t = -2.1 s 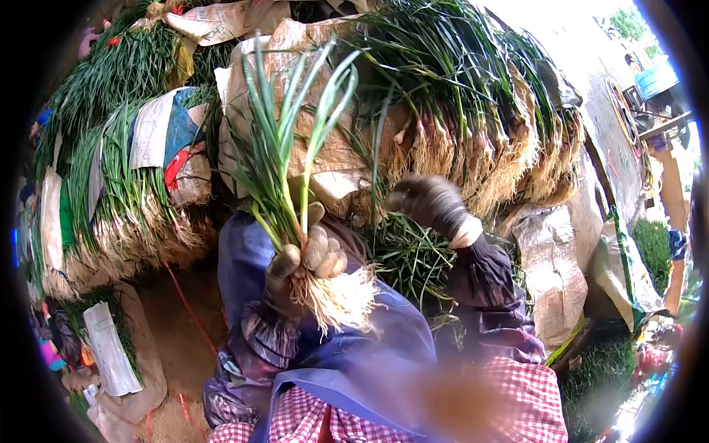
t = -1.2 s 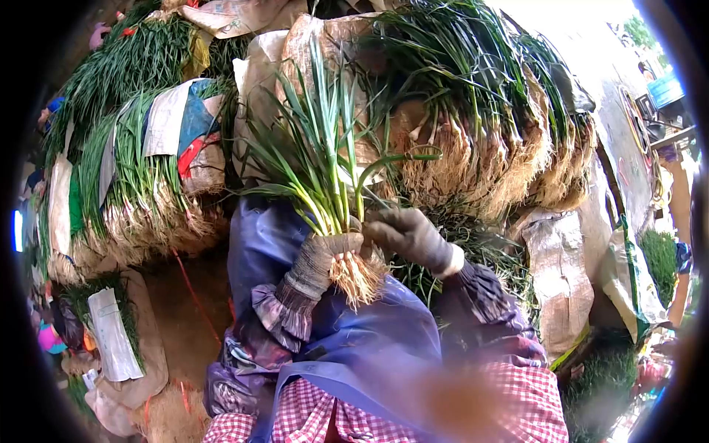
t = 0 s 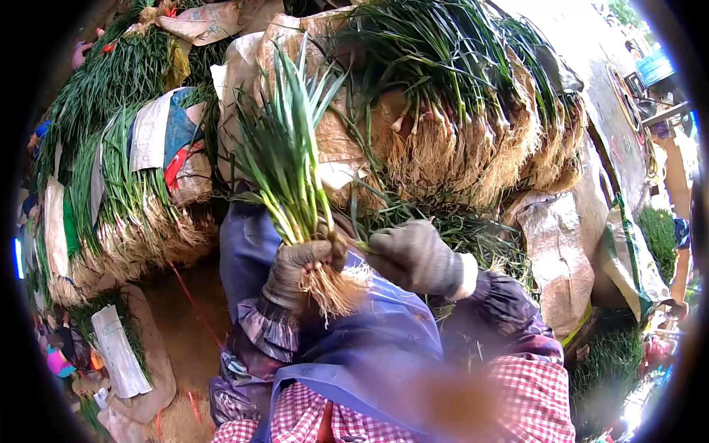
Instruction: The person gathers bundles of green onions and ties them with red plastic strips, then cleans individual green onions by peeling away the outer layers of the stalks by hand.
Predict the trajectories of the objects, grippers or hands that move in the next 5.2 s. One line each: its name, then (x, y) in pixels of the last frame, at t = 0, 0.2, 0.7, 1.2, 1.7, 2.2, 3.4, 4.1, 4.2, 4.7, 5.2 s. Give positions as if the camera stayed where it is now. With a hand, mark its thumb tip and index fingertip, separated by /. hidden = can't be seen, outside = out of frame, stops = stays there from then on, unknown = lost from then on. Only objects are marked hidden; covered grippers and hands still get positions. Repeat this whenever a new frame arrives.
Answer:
bunch of green onions: (301, 210) (271, 202) (304, 193) (304, 205) (232, 205) (312, 196) (294, 214) (304, 216) (313, 218) (304, 214) (219, 152)
single green onion: hidden (410, 104) (400, 109) (341, 175) (245, 175) hidden hidden hidden hidden hidden hidden
single green onion: hidden hidden hidden hidden hidden (372, 181) (341, 186) (349, 194) (358, 196) (355, 190) hidden
left hand: (328, 241)/(336, 236) (287, 233)/(307, 228) (329, 210)/(340, 218) (328, 224)/(339, 214) (243, 245)/(248, 192) (335, 215)/(342, 222) (309, 240)/(320, 241) (324, 234)/(341, 237) (338, 236)/(349, 240) (326, 243)/(337, 238) (206, 208)/(236, 140)
right hand: (371, 262)/(376, 253) (425, 235)/(427, 227) (394, 147)/(410, 155) (356, 192)/(352, 169) (402, 130)/(416, 133) (355, 236)/(365, 235) (418, 205)/(416, 210) (418, 253)/(435, 250) (395, 205)/(407, 208) (459, 270)/(465, 273) (441, 115)/(453, 111)

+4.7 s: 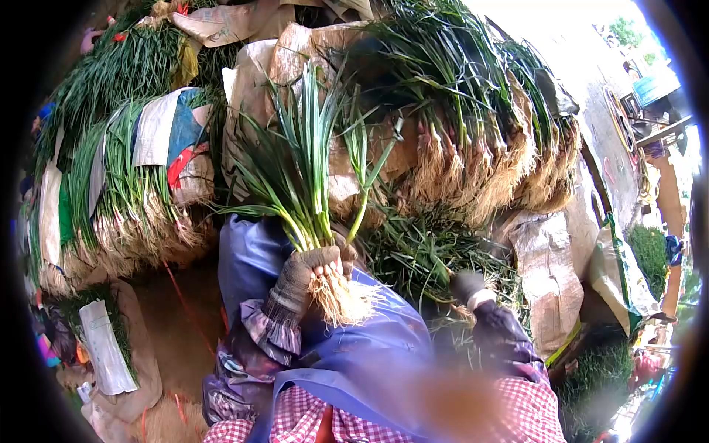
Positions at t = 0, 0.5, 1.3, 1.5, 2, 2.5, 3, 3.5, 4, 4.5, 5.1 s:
bunch of green onions: (312, 221) (257, 154) (335, 207) (320, 205) (326, 213) (306, 182) (335, 199) (321, 200) (302, 188) (357, 163) (316, 183)
single green onion: hidden hidden (398, 122) (398, 122) (398, 122) (396, 131) (372, 177) (364, 182) (343, 164) hidden hidden
left hand: (332, 250)/(342, 247) (239, 205)/(274, 145) (351, 232)/(358, 228) (330, 223)/(347, 220) (346, 233)/(356, 239) (316, 203)/(335, 188) (354, 219)/(357, 226) (323, 221)/(342, 215) (302, 209)/(327, 201) (375, 181)/(385, 186) (315, 217)/(338, 204)
right hand: (452, 284)/(457, 287) (444, 136)/(456, 132) (370, 198)/(372, 195) (417, 235)/(416, 238) (354, 200)/(359, 203) (396, 184)/(411, 177) (376, 200)/(387, 157) (378, 208)/(382, 162) (427, 259)/(425, 246) (392, 227)/(395, 220) (421, 244)/(426, 242)

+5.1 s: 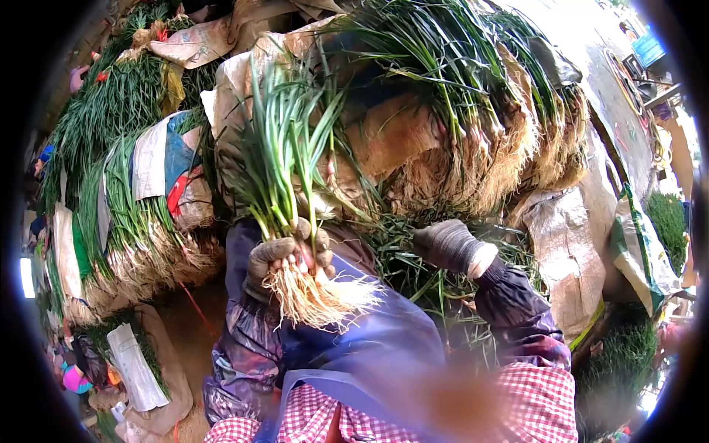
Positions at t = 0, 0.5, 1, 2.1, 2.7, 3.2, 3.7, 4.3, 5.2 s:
bunch of green onions: (281, 210) (294, 232) (234, 215) (295, 239) (293, 234) (315, 210) (307, 226) (312, 222) (312, 229)
single green onion: (332, 144) (332, 144) (332, 144) (340, 209) (334, 207) hidden hidden hidden hidden
single green onion: hidden hidden hidden hidden hidden (404, 126) (382, 130) (377, 131) (336, 220)
left hand: (285, 246)/(308, 229) (307, 259)/(314, 270) (231, 235)/(261, 196) (318, 273)/(333, 257) (311, 271)/(329, 261) (334, 244)/(343, 227) (326, 256)/(337, 242) (340, 246)/(347, 256) (325, 253)/(345, 242)
right hand: (416, 248)/(422, 245) (329, 175)/(331, 171) (371, 210)/(390, 206) (377, 194)/(378, 194) (431, 220)/(432, 224) (402, 164)/(408, 159) (449, 278)/(457, 272) (371, 154)/(377, 156) (433, 245)/(439, 242)

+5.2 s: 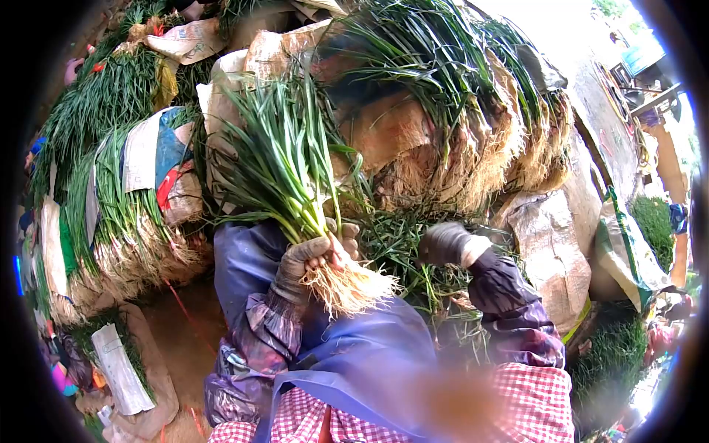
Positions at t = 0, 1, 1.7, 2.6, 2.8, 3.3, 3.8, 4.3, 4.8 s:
bunch of green onions: (308, 216) (302, 214) (301, 219) (299, 214) (295, 219) (292, 217) (293, 215) (309, 213) (294, 216)
single green onion: hidden (440, 119) (333, 188) (335, 190) (330, 186) (327, 187) hidden hidden hidden
left hand: (320, 239)/(339, 231) (314, 239)/(329, 228) (319, 243)/(333, 256) (308, 245)/(325, 231) (302, 245)/(320, 231) (295, 243)/(319, 227) (291, 249)/(323, 219) (314, 235)/(327, 248) (298, 239)/(315, 249)
right hand: (423, 240)/(428, 237) (438, 148)/(448, 153) (346, 213)/(362, 205) (354, 194)/(361, 163) (353, 237)/(360, 242) (345, 236)/(337, 226) (446, 165)/(451, 159) (354, 240)/(364, 232) (402, 284)/(400, 274)

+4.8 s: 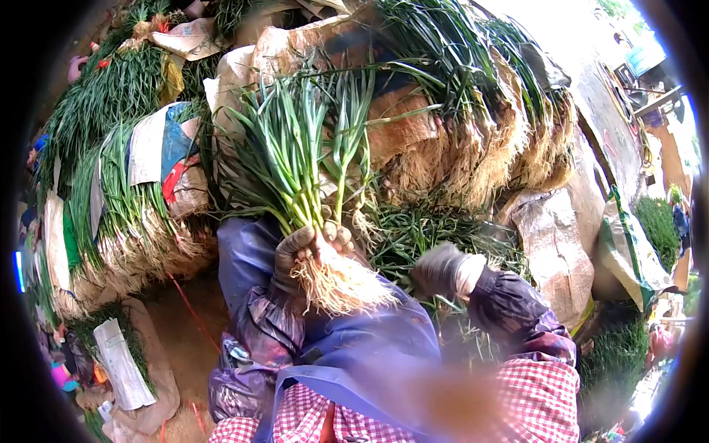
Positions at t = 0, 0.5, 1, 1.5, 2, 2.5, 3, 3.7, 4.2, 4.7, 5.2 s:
bunch of green onions: (302, 205) (297, 207) (302, 210) (307, 213) (304, 213) (306, 212) (307, 213) (259, 235) (303, 224) (324, 208) (324, 192)
left hand: (306, 228)/(323, 238) (291, 224)/(322, 207) (306, 229)/(329, 226) (307, 233)/(321, 240) (300, 231)/(327, 230) (294, 233)/(320, 231) (294, 231)/(328, 221) (184, 324)/(278, 243) (238, 339)/(348, 227) (254, 316)/(371, 213) (215, 306)/(342, 202)
right hand: (408, 276)/(406, 266) (425, 225)/(430, 233) (365, 186)/(366, 183) (350, 206)/(359, 208) (344, 224)/(342, 198) (330, 206)/(327, 201) (447, 225)/(454, 218) (411, 191)/(412, 180) (317, 185)/(329, 165) (324, 200)/(336, 176) (430, 188)/(431, 172)

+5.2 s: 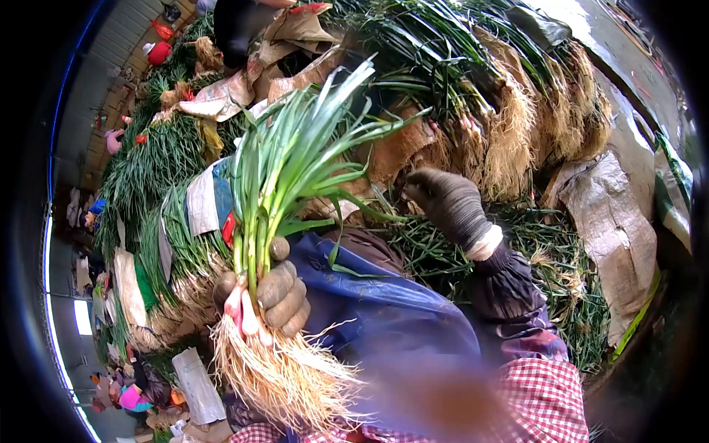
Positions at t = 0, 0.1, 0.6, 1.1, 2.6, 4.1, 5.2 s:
bunch of green onions: (255, 235) (253, 241) (156, 173) (284, 183) (315, 214) (313, 211) (330, 220)
single green onion: hidden hidden hidden (440, 90) (362, 181) hidden hidden
single green onion: hidden hidden hidden hidden hidden (440, 99) (367, 189)
left hand: (208, 298)/(262, 239) (211, 295)/(269, 235) (151, 219)/(185, 154) (273, 208)/(298, 183) (320, 227)/(338, 228) (313, 229)/(336, 228) (330, 236)/(344, 242)
right hand: (419, 196)/(418, 180) (419, 145)/(417, 135) (455, 149)/(462, 151) (437, 118)/(449, 113) (449, 271)/(460, 259) (443, 134)/(460, 133) (364, 232)/(361, 223)

